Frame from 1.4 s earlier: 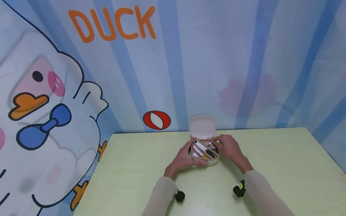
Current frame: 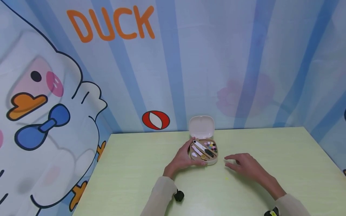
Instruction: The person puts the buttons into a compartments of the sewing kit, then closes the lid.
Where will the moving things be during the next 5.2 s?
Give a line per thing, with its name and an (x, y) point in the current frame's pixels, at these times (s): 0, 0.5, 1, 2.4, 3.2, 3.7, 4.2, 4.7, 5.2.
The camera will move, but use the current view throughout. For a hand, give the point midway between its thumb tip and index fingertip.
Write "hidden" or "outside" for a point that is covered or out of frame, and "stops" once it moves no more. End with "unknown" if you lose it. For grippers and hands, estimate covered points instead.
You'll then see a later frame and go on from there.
small yellow button: (227, 178) (227, 178) (226, 181) (226, 176) (214, 150) (208, 145) hidden hidden hidden
right hand: (220, 158) (221, 172) (222, 175) (221, 170) (210, 148) (205, 142) (202, 139) (208, 130) (209, 120)

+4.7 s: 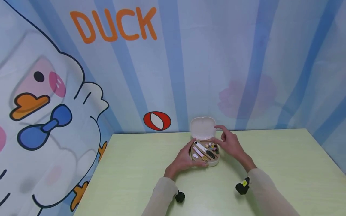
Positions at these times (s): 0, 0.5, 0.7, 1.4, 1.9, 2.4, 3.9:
white sewing kit lid: (203, 128) (203, 128) (203, 128) (204, 134) (205, 142) (205, 148) (205, 150)
right hand: (209, 131) (210, 121) (209, 121) (210, 131) (211, 143) (210, 150) (210, 151)

